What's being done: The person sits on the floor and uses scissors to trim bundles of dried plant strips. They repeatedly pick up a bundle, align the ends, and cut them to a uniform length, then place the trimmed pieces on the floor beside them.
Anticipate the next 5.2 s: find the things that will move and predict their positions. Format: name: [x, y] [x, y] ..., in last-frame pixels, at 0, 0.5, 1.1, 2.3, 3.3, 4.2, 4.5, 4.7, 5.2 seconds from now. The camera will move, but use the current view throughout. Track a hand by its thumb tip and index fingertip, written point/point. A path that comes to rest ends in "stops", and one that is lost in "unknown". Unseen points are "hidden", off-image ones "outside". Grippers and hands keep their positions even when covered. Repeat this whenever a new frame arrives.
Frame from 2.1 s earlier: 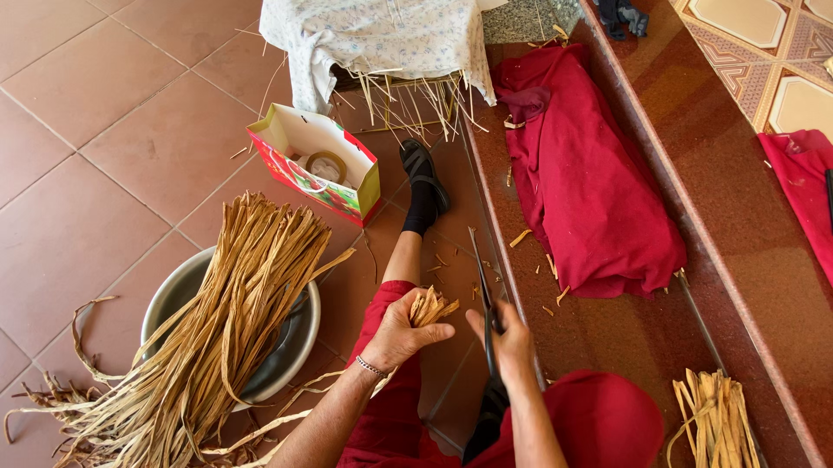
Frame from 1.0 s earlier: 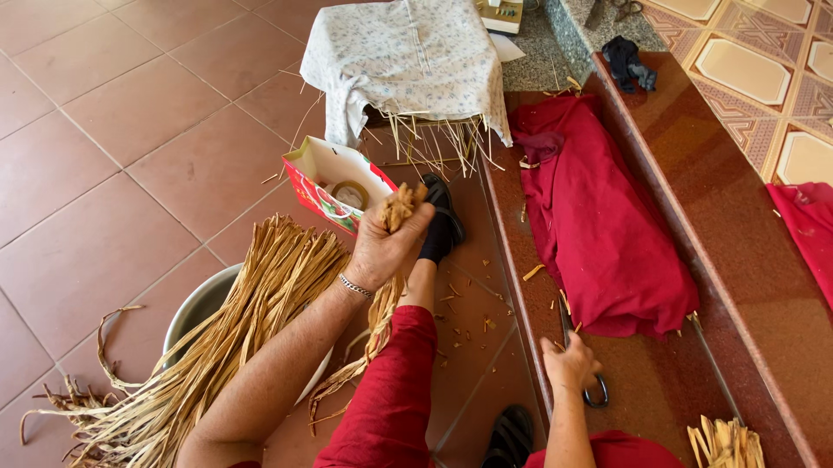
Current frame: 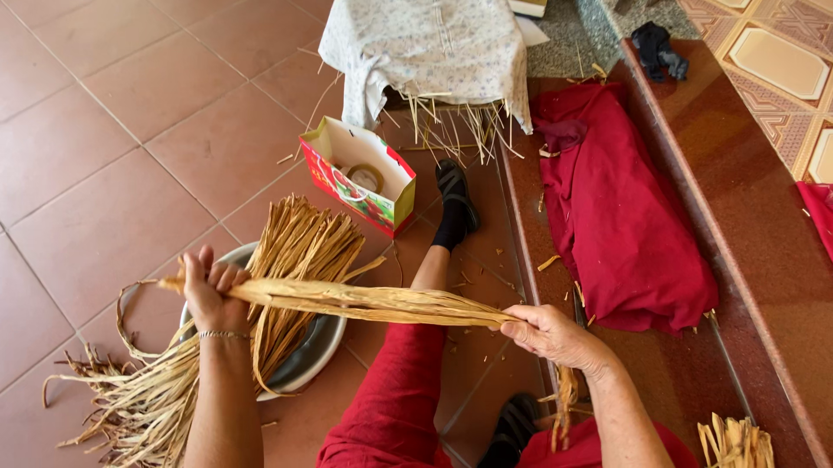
black-handled scissors: [579, 316] [579, 316] [579, 316] [602, 346] [557, 376] [549, 373] [571, 369] [560, 383] [548, 378]
bundle of dried plant strips: [371, 303] [376, 365] [399, 362] [397, 312] [394, 338] [390, 355] [389, 325] [377, 310] [389, 316]
left hand: [176, 248]/[206, 249] [217, 346]/[155, 354] [474, 338]/[483, 339] [382, 319]/[402, 312] [378, 339]/[393, 328] [383, 352]/[403, 360] [374, 323]/[391, 322] [365, 309]/[386, 311] [378, 315]/[395, 323]
right hand: [503, 326]/[495, 333] [480, 361]/[474, 348] [530, 326]/[549, 305] [582, 347]/[562, 333] [539, 381]/[510, 357] [552, 390]/[508, 353] [569, 382]/[531, 353] [569, 396]/[524, 360] [553, 388]/[510, 356]

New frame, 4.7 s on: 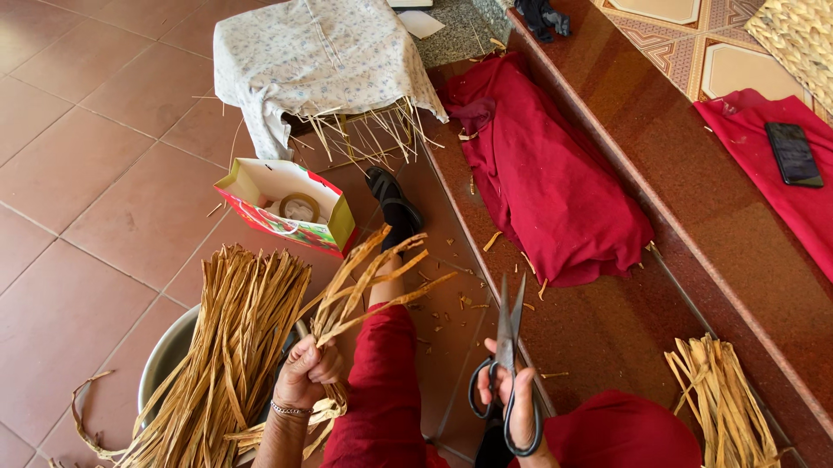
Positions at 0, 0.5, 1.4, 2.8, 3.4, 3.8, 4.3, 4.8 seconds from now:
black-handled scissors: [506, 361] [488, 361] [518, 319] [540, 312] stops
bundle of dried plant strips: [323, 341] [337, 343] [394, 324] [396, 322] [461, 344] [638, 371] outside outside
left hand: [310, 343]/[333, 339] [326, 345]/[346, 347] [401, 320]/[412, 318] [394, 329]/[398, 311] [449, 360]/[436, 305] [481, 331]/[495, 311] [605, 370]/[645, 340] [567, 359]/[586, 343]
right hand: [532, 367]/[489, 343] [512, 364]/[471, 344] [505, 326]/[512, 298] [537, 333]/[559, 299] [460, 342]/[454, 339] [765, 418]/[763, 413] outside outside

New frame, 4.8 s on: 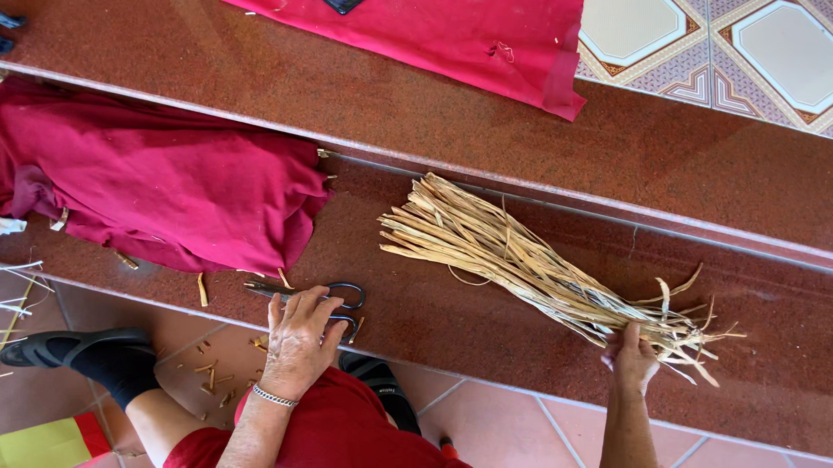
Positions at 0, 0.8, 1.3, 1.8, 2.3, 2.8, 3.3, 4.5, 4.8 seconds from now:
single thin dried strip: [471, 278] [505, 212] [549, 206] [343, 313] stops
left hand: [342, 326]/[338, 300] [342, 327]/[338, 308] [339, 324]/[334, 307] [252, 339]/[252, 328] outside outside outside outside outside
right hand: [633, 309]/[621, 319] [498, 217]/[505, 212] [537, 224]/[527, 228] [462, 313]/[458, 313] [355, 287]/[360, 305] [198, 371]/[203, 371] [206, 410]/[206, 402] outside outside

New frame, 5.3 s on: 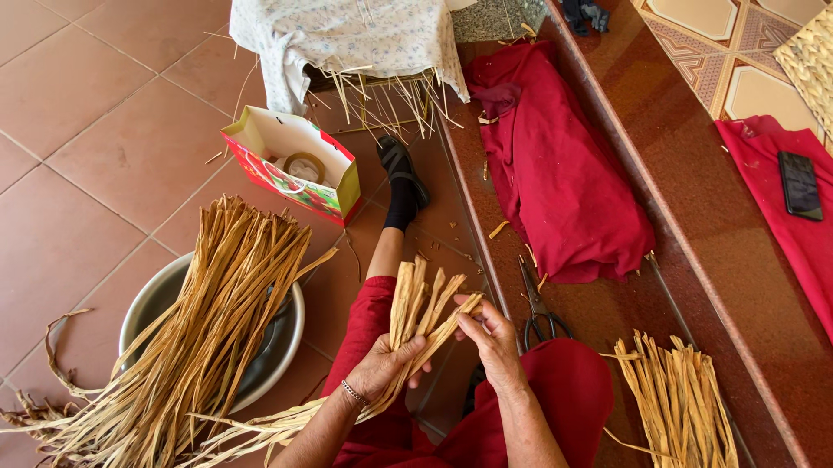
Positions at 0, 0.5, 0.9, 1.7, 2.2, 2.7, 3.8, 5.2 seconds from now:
black-handled scissors: [536, 309] [536, 309] [536, 309] [537, 304] [537, 314] [522, 308] [465, 345] [467, 358]
bundle of dried plant strips: [397, 358] [401, 348] [406, 351] [392, 334] [392, 338] [390, 333] [386, 340] [396, 345]
left hand: [420, 340]/[429, 350] [428, 344]/[425, 330] [426, 342]/[435, 348] [416, 332]/[412, 337] [418, 332]/[416, 336] [416, 327]/[416, 328] [414, 337]/[412, 337] [418, 336]/[420, 342]
right hand: [461, 315]/[457, 299] [454, 318]/[462, 295] [456, 322]/[457, 308] [532, 297]/[553, 289] [530, 338]/[556, 316] [507, 309]/[522, 299] [467, 362]/[460, 328] [472, 367]/[457, 344]

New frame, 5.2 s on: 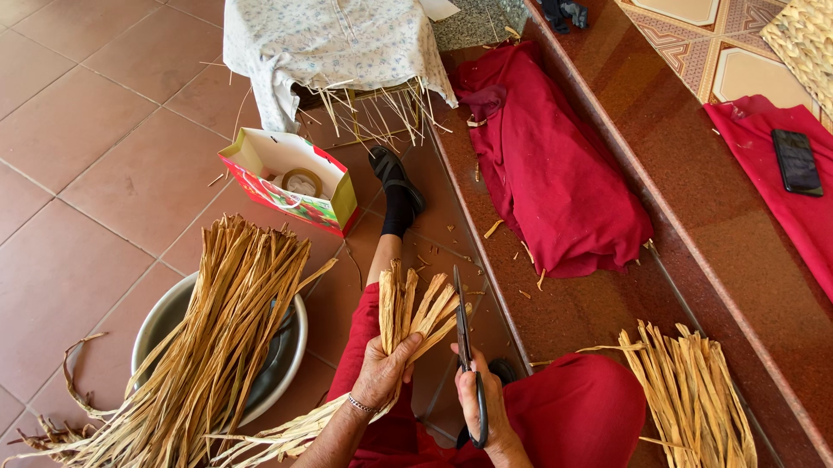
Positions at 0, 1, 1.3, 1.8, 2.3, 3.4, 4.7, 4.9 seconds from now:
black-handled scissors: [467, 358] [468, 357] [470, 353] [464, 355] [468, 354] [459, 358] [494, 356] [494, 356]
bundle of dried plant strips: [396, 348] [397, 351] [397, 348] [400, 347] [404, 348] [402, 349] [399, 368] [399, 370]
left hand: [416, 338]/[420, 344] [419, 340]/[422, 347] [420, 340]/[422, 344] [423, 343]/[424, 338] [426, 347]/[427, 345] [420, 345]/[422, 340] [423, 367]/[423, 369] [422, 369]/[422, 371]
right hand: [470, 365]/[457, 345] [473, 366]/[461, 333] [467, 362]/[460, 346] [469, 366]/[458, 336] [464, 363]/[465, 341] [461, 362]/[452, 351] [506, 375]/[491, 337] [501, 372]/[488, 340]

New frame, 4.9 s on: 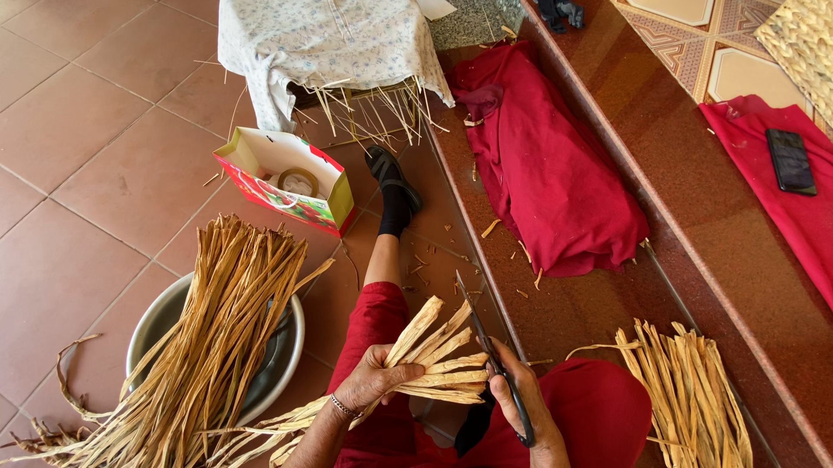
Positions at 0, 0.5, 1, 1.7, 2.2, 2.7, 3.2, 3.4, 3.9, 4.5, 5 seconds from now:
black-handled scissors: [492, 356] [504, 355] [463, 371] [460, 373] [457, 369] [455, 367] [460, 366] [465, 367] [458, 368] stops
bundle of dried plant strips: [397, 371] [398, 362] [397, 359] [386, 344] [377, 348] [379, 353] [387, 352] [391, 353] [394, 351] [400, 350] [389, 361]
left hand: [420, 370]/[419, 372] [420, 359]/[420, 359] [406, 333]/[416, 358] [402, 331]/[407, 330] [406, 340]/[404, 340] [412, 345]/[406, 348] [416, 348]/[410, 351] [418, 348]/[413, 352] [412, 334]/[417, 347] [421, 337]/[421, 314] [425, 343]/[413, 318]
right hand: [499, 373]/[485, 340] [509, 363]/[489, 353] [467, 382]/[458, 363] [461, 380]/[445, 365] [461, 377]/[443, 361] [463, 378]/[446, 348] [463, 375]/[448, 360] [470, 369]/[451, 365] [459, 383]/[445, 355] [447, 395]/[445, 358] [445, 385]/[451, 352]

